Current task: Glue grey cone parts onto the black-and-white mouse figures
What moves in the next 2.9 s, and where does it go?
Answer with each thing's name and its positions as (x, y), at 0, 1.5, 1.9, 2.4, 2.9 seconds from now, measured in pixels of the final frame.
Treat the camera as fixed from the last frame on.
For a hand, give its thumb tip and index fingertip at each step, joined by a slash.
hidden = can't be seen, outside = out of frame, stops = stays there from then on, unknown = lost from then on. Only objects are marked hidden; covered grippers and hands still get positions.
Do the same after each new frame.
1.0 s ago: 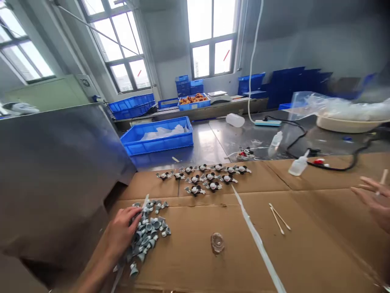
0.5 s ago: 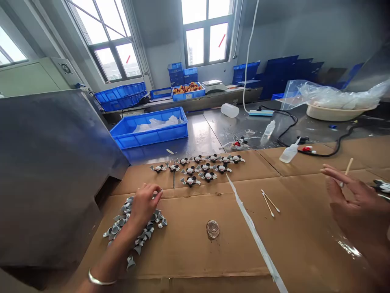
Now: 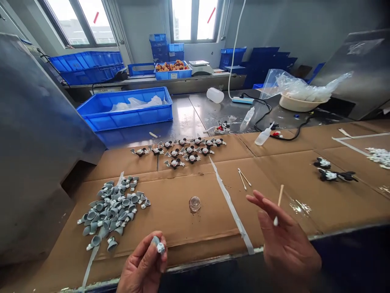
grey cone part with white tip: (158, 244) (180, 233) (182, 231) (188, 229) (190, 231)
wooden cotton swab: hidden (204, 200) (207, 199) (212, 214) (207, 220)
left hand: (163, 243)/(162, 232) (182, 234)/(177, 227) (185, 230)/(181, 227) (191, 230)/(187, 227) (192, 231)/(188, 229)

